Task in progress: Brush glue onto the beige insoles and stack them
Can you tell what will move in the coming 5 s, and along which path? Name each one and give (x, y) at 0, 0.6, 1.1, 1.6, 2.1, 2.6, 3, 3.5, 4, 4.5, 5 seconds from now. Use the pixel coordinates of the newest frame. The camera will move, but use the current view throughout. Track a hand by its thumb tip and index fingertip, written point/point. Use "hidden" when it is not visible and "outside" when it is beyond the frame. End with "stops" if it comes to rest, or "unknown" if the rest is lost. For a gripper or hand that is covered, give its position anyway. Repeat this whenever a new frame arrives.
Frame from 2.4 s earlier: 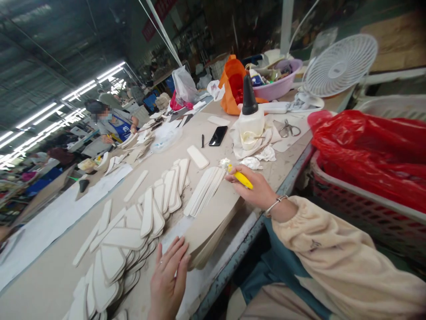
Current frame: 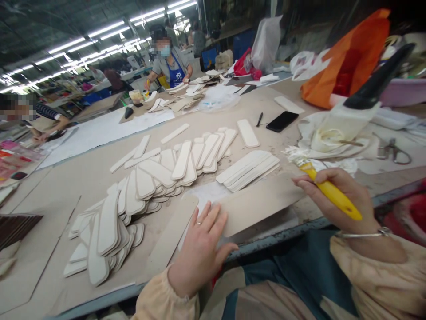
yellow glue brush: (328, 188) (389, 180) (332, 187) (316, 177) (349, 174) (361, 182) (321, 182) (308, 183) (334, 174) (333, 173) (327, 177)
beige insole: (256, 203) (212, 215) (182, 223) (182, 223) hidden hidden hidden hidden hidden hidden hidden
beige insole: hidden (256, 200) (256, 200) (254, 198) (254, 196) (175, 228) (182, 224) hidden hidden hidden hidden
beige insole: hidden hidden hidden hidden hidden (261, 197) (261, 197) (257, 196) (263, 190) (270, 188) (179, 229)
right hand: (300, 183)/(314, 181) (350, 167)/(370, 170) (302, 188)/(317, 179) (292, 185)/(306, 174) (318, 172)/(340, 172) (331, 173)/(357, 172) (295, 184)/(307, 177) (292, 185)/(301, 179) (305, 178)/(325, 171) (306, 176)/(325, 171) (305, 176)/(318, 172)

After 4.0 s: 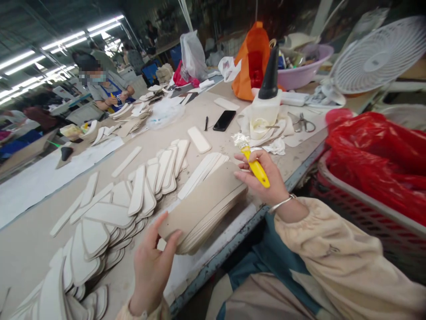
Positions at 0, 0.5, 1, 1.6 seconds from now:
yellow glue brush: (255, 165) (242, 170) (256, 167) (243, 178)
beige insole: (203, 203) (199, 203) (141, 275) (154, 256)
left hand: (178, 229)/(166, 214) (202, 206)/(197, 197) (113, 270)/(114, 268) (162, 272)/(144, 258)
right hand: (236, 176)/(250, 164) (221, 182)/(239, 169) (241, 172)/(249, 164) (230, 192)/(236, 177)

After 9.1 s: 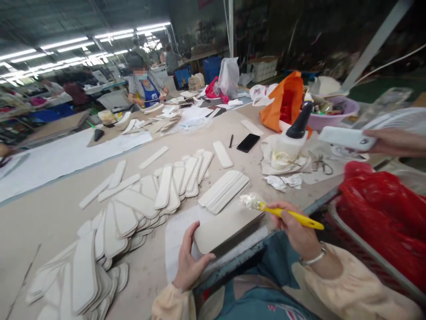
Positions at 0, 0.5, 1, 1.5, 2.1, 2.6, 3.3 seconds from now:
yellow glue brush: (286, 214) (226, 231) (253, 213) (279, 209) (240, 232) (287, 210) (244, 249)
right hand: (281, 211)/(269, 208) (217, 228)/(215, 236) (246, 208)/(244, 216) (272, 204)/(269, 208) (232, 229)/(230, 237) (280, 206)/(275, 210) (236, 248)/(230, 243)

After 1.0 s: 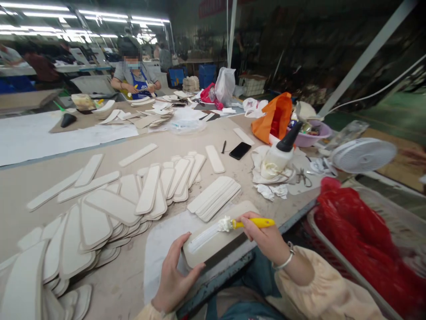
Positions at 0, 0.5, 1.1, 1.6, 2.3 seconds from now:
yellow glue brush: (250, 223) (276, 220) (236, 244) (282, 221) (241, 263)
right hand: (244, 217)/(239, 226) (270, 215)/(265, 218) (228, 240)/(224, 248) (275, 216)/(269, 220) (233, 262)/(227, 256)

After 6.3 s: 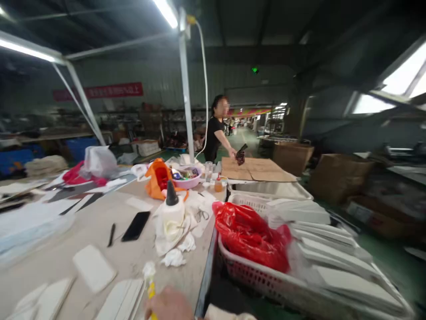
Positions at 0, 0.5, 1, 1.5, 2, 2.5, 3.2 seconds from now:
yellow glue brush: hidden (192, 295) outside outside outside outside outside

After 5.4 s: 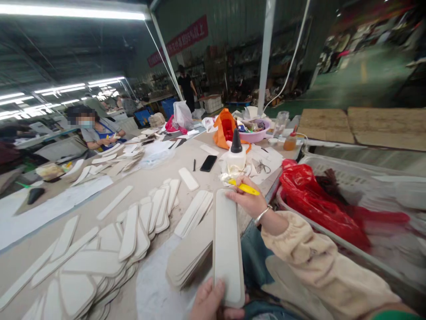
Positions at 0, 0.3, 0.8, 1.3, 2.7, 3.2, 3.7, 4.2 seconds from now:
yellow glue brush: (244, 187) (245, 187) (245, 189) (246, 191) hidden hidden (245, 224) (207, 249)
beige insole: (228, 247) (229, 245) (230, 246) (234, 254) outside hidden hidden hidden
white insole strip: (228, 244) (229, 242) (230, 244) (233, 251) outside hidden hidden hidden
left hand: (226, 277)/(236, 282) (235, 289)/(238, 280) (238, 291)/(239, 281) (234, 280)/(243, 282) outside unknown

